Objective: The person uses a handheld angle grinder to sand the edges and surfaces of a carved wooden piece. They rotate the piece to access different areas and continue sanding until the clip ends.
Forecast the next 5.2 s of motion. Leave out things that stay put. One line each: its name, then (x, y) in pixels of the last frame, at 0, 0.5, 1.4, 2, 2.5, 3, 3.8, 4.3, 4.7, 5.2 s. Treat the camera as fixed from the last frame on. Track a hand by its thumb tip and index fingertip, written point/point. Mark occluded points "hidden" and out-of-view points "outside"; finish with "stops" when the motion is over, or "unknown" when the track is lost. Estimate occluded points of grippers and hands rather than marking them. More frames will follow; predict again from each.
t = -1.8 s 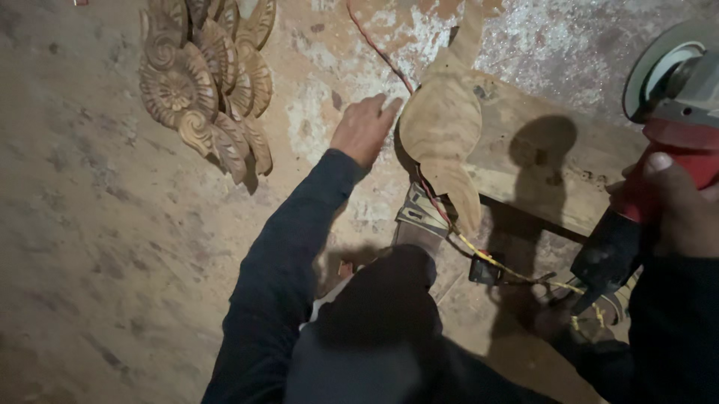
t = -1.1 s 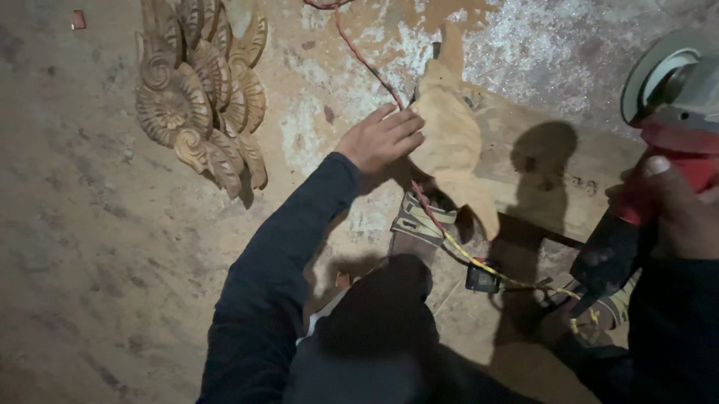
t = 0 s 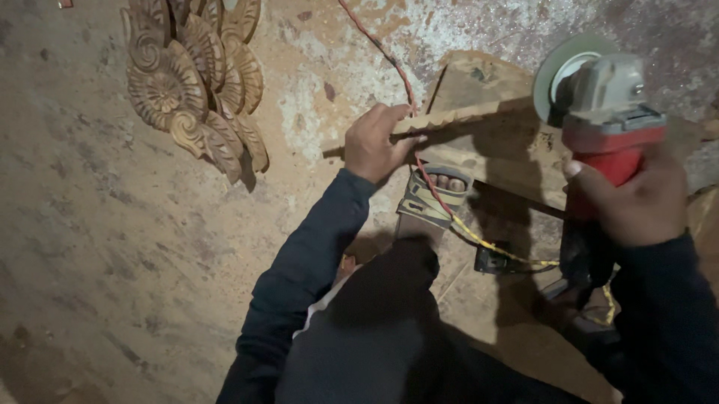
carved wooden ornament: (425, 122) (405, 138) (411, 140) (412, 137) (412, 126) (380, 148) (356, 139) (355, 141) (340, 71) (366, 87)
red angle grinder: (603, 155) (541, 165) (513, 170) (518, 170) (557, 160) (578, 155) (594, 145) (603, 145) (615, 137) (617, 137)
left hand: (419, 136)/(409, 108) (402, 155)/(406, 134) (410, 145)/(412, 137) (407, 149)/(412, 138) (390, 148)/(375, 130) (372, 137)/(366, 126) (327, 135)/(321, 126) (318, 135)/(317, 124) (307, 81)/(315, 69) (333, 92)/(340, 81)
right hand: (572, 168)/(604, 143) (513, 195)/(560, 143) (490, 201)/(546, 147) (495, 199)/(541, 154) (530, 179)/(556, 155) (551, 169)/(578, 151) (566, 159)/(590, 140) (576, 157)/(593, 143) (587, 151)/(591, 147) (590, 150)/(600, 144)

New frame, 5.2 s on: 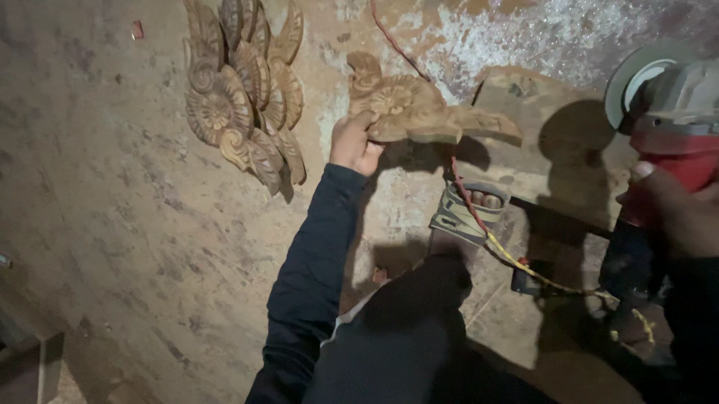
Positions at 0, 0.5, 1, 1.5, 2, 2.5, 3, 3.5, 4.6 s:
carved wooden ornament: (404, 109) (394, 99) (426, 121) (449, 122) (439, 104) (437, 122) (444, 133) stops
red angle grinder: (672, 159) (673, 163) (695, 161) (701, 163) (683, 182) (559, 183) (539, 181) (535, 183) (532, 183)
left hand: (373, 114)/(380, 103) (354, 115)/(361, 102) (429, 150)/(435, 149) (467, 140)/(457, 84) (446, 106)/(442, 92) (423, 135)/(443, 113) (430, 141)/(450, 121) stops
right hand: (640, 172)/(652, 167) (645, 175)/(664, 162) (659, 175)/(681, 157) (664, 172)/(691, 153) (646, 193)/(678, 172) (531, 212)/(574, 170) (513, 213)/(561, 167) (510, 214)/(557, 172) (507, 217)/(558, 169)

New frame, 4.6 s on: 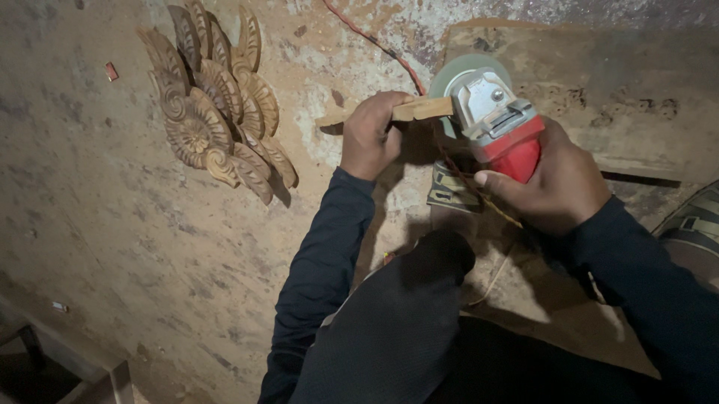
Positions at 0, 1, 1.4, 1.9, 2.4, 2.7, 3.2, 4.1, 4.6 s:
carved wooden ornament: (401, 111) (343, 79) (410, 92) (413, 91) (400, 100) (383, 94) (406, 76) (431, 89) (430, 85)
red angle grinder: (507, 140) (650, 91) (680, 78) (705, 75) (703, 84) (610, 107) (555, 122) (523, 128) (538, 128)
left hand: (389, 121)/(403, 96) (260, 78)/(262, 82) (353, 107)/(363, 109) (457, 158)/(481, 113) (462, 155)/(469, 147) (410, 116)/(425, 79) (382, 108)/(392, 69) (397, 117)/(421, 73) (394, 116)/(415, 73)
right hand: (486, 182)/(533, 120) (611, 116)/(634, 86) (636, 95)/(656, 65) (664, 98)/(680, 86) (660, 95)/(680, 82) (570, 134)/(613, 96) (521, 161)/(569, 103) (500, 170)/(557, 99) (513, 175)/(571, 107)

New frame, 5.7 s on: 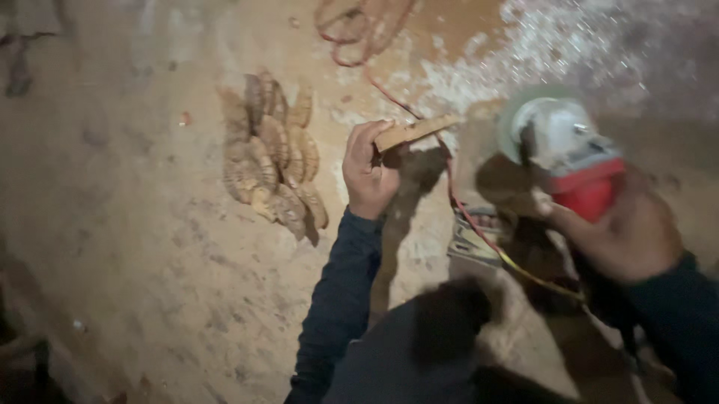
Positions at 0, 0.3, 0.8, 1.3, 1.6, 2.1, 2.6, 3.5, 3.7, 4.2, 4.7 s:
carved wooden ornament: (413, 131) (389, 144) (413, 196) (428, 191) (446, 179) stops
red angle grinder: (582, 182) (634, 165) (679, 184) (665, 175) (648, 178) (585, 190) (553, 190) (560, 192) (567, 192) (617, 185) (560, 187)
left hand: (398, 146)/(387, 123) (344, 130)/(339, 109) (484, 174)/(492, 153) (414, 212)/(428, 189) (403, 205)/(412, 188) (404, 203)/(414, 183) stops
right hand: (546, 212)/(590, 170) (591, 187)/(617, 171) (635, 191)/(655, 171) (629, 193)/(657, 166) (614, 195)/(650, 167) (558, 215)/(603, 178) (534, 218)/(581, 179) (543, 224)/(593, 181) (551, 223)/(600, 182) (595, 216)/(657, 175) (543, 216)/(589, 177)

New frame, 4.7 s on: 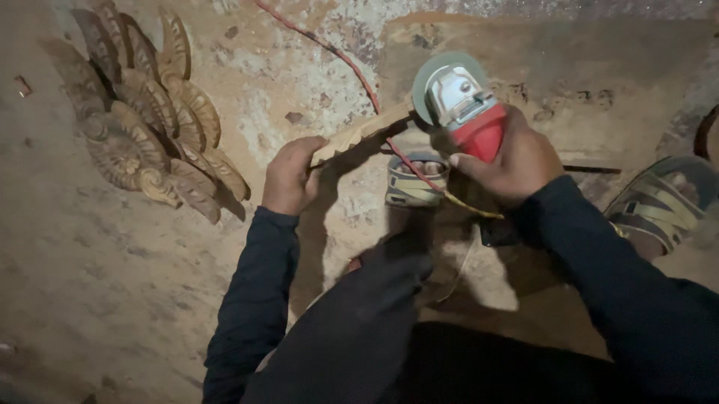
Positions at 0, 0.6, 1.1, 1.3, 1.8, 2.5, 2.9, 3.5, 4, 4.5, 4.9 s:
carved wooden ornament: (355, 135) (353, 138) (354, 136) (356, 134) (336, 153) (344, 84) (303, 81) (277, 85) (224, 105) (230, 126) (235, 123)
red angle grinder: (474, 126) (464, 131) (486, 122) (506, 118) (547, 99) (559, 113) (546, 112) (553, 104) (558, 78) (555, 93) (554, 91)
left hand: (315, 168)/(322, 141) (314, 170)/(322, 142) (313, 171)/(320, 143) (313, 167)/(321, 141) (316, 146)/(311, 124) (307, 79)/(315, 80) (269, 90)/(269, 92) (261, 96)/(251, 88) (201, 137)/(188, 110) (189, 141)/(210, 108) (198, 139)/(215, 110)
right hand: (460, 161)/(502, 111) (452, 167)/(492, 120) (476, 162)/(518, 107) (493, 156)/(543, 98) (518, 128)/(553, 97) (536, 110)/(549, 90) (531, 120)/(542, 94) (533, 117)/(546, 92) (545, 83)/(540, 98) (527, 85)/(529, 90) (532, 82)/(536, 81)

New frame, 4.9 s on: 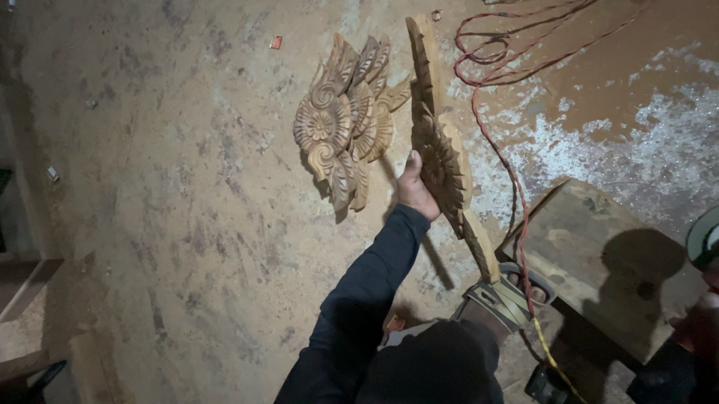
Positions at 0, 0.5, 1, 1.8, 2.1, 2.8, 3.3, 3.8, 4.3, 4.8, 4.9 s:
carved wooden ornament: (443, 159) (495, 199) (528, 235) (534, 230) (529, 207) (511, 223) (518, 228) (519, 230) (513, 227) (502, 225) (504, 225)
red angle grinder: (702, 309) outside outside outside outside (647, 304) (617, 295) (614, 297) (649, 306) (667, 311) (667, 306)
left hand: (412, 151)/(435, 142) (473, 174)/(474, 165) (502, 239)/(497, 201) (491, 259)/(503, 250) (466, 215)/(475, 199) (473, 222)/(461, 216) (482, 233)/(470, 226) (484, 237)/(472, 229) (472, 225)/(462, 221) (453, 211)/(444, 211) (458, 213)/(447, 213)
right hand: (685, 288)/(685, 290) outside outside outside (691, 314)/outside (612, 313)/(678, 296) (593, 314)/(661, 290) (590, 315)/(658, 292) (617, 317)/(665, 306) (635, 317)/(662, 314) (630, 314)/(676, 303)

